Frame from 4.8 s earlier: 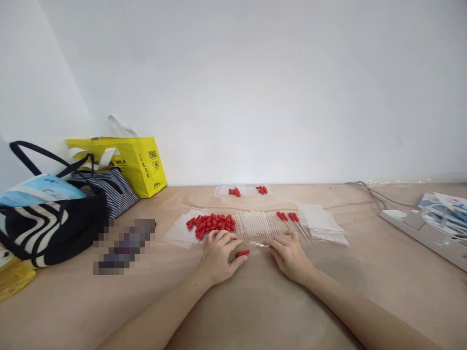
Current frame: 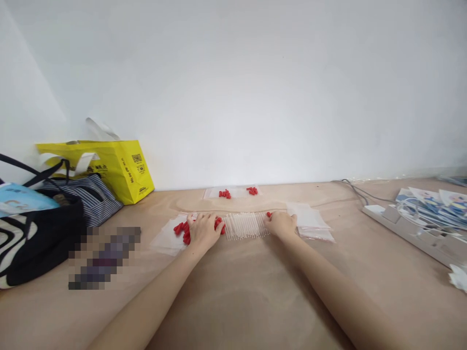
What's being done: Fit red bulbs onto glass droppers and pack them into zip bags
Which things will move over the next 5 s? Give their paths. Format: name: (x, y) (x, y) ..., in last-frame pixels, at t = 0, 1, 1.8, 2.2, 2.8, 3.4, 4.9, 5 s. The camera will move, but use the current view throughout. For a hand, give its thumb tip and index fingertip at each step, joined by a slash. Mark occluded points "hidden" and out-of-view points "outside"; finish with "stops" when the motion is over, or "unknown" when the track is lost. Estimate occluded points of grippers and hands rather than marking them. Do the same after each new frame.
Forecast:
red rubber bulb: hidden (230, 261) (232, 260) (231, 249) (232, 248) (233, 257) stops
glass dropper tube: hidden (261, 234) (254, 244) (251, 246) (249, 247) (247, 256) stops
left hand: (221, 221)/(219, 222) (235, 265)/(240, 253) (232, 259)/(237, 259) (231, 252)/(234, 251) (231, 250)/(237, 248) (235, 255)/(237, 259) (236, 257)/(238, 262) (236, 257)/(240, 262)
right hand: (269, 219)/(272, 224) (265, 233)/(264, 237) (265, 246)/(252, 245) (258, 250)/(247, 250) (257, 251)/(246, 249) (256, 255)/(247, 259) stops

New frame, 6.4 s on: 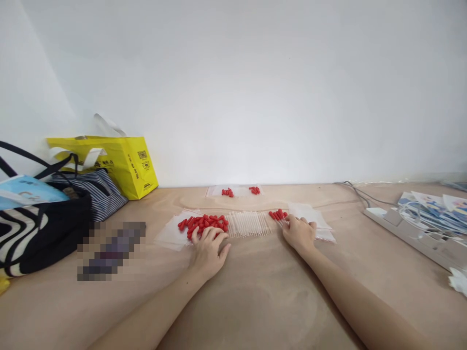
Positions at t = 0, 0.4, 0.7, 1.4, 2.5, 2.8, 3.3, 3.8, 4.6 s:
red rubber bulb: hidden hidden hidden hidden (233, 249) (233, 249) (235, 255) (236, 255) (255, 218)
glass dropper tube: hidden hidden hidden hidden (250, 249) (248, 252) (248, 256) (249, 255) (268, 228)
left hand: (227, 244)/(228, 240) (220, 236)/(218, 234) (228, 220)/(225, 221) (227, 218)/(227, 217) (234, 248)/(237, 250) (234, 248)/(237, 252) (236, 253)/(239, 259) (239, 256)/(240, 257) (231, 256)/(237, 240)
right hand: (288, 224)/(287, 222) (274, 223)/(273, 223) (268, 220)/(269, 220) (270, 220)/(269, 220) (255, 252)/(248, 252) (255, 254)/(247, 255) (260, 257)/(247, 257) (255, 254)/(246, 255) (272, 232)/(267, 230)

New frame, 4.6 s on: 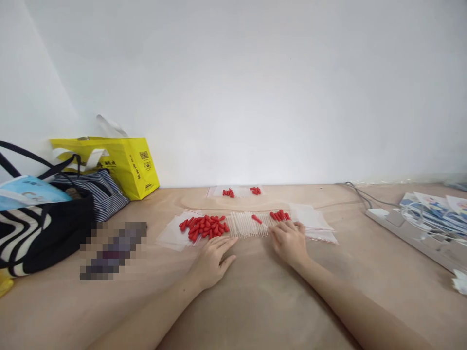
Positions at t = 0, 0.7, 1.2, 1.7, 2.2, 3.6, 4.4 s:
red rubber bulb: (257, 219) (282, 216) hidden hidden hidden hidden hidden
glass dropper tube: (269, 228) (292, 225) hidden hidden hidden hidden hidden
left hand: (233, 256)/(238, 240) (234, 256)/(238, 250) (230, 252)/(229, 253) (206, 215)/(211, 213) (210, 216)/(212, 217) (237, 246)/(241, 249) (239, 247)/(242, 249)
right hand: (274, 232)/(269, 231) (292, 223)/(291, 228) (277, 221)/(278, 228) (274, 221)/(276, 222) (273, 220)/(275, 222) (261, 249)/(263, 251) (255, 250)/(251, 253)

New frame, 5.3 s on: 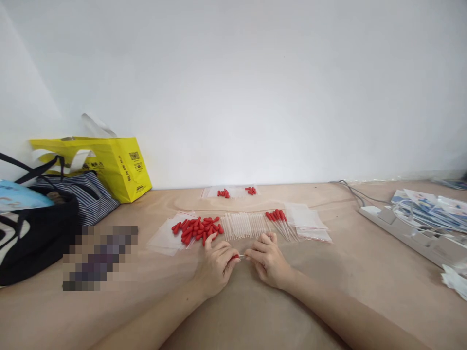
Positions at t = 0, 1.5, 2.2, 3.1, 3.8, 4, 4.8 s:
red rubber bulb: (236, 257) (235, 259) (278, 214) hidden hidden hidden hidden
red rubber bulb: hidden hidden hidden hidden (227, 262) (227, 264) (233, 252)
glass dropper tube: hidden hidden hidden hidden (255, 259) (254, 259) (252, 248)
left hand: (237, 257)/(239, 263) (237, 259)/(238, 264) (228, 257)/(230, 250) (220, 233)/(220, 231) (219, 265)/(228, 265) (227, 273)/(231, 256) (232, 256)/(240, 247)
right hand: (252, 257)/(245, 259) (249, 259)/(243, 261) (280, 218)/(279, 219) (270, 221)/(269, 223) (261, 258)/(262, 259) (256, 261)/(260, 253) (256, 251)/(249, 250)

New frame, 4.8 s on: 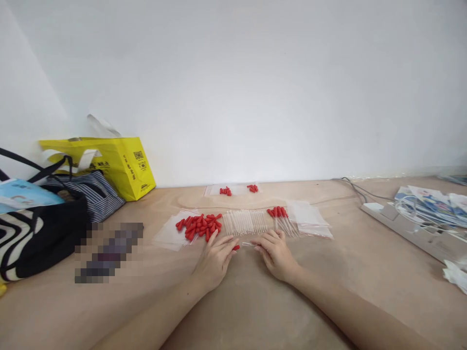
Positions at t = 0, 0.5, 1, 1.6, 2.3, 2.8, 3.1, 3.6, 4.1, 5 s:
red rubber bulb: (235, 248) (234, 253) (237, 258) (235, 255) (267, 213) stops
glass dropper tube: (253, 244) (249, 252) (248, 256) (250, 254) (275, 222) hidden hidden hidden hidden (272, 226)
glass dropper tube: hidden hidden hidden hidden hidden hidden hidden hidden (257, 228) (253, 254)
left hand: (234, 251)/(241, 242) (235, 252)/(238, 255) (240, 258)/(241, 261) (238, 257)/(238, 258) (232, 253)/(236, 235) (230, 249)/(231, 248) (216, 235)/(213, 233) (214, 230)/(209, 234) (213, 229)/(211, 232) (231, 253)/(234, 253)
right hand: (258, 246)/(251, 245) (251, 255)/(242, 252) (253, 258)/(241, 258) (250, 255)/(245, 256) (271, 220)/(271, 220) (275, 220)/(274, 220) (271, 220)/(271, 224) (267, 221)/(268, 223) (257, 227)/(259, 231) (254, 255)/(256, 254)

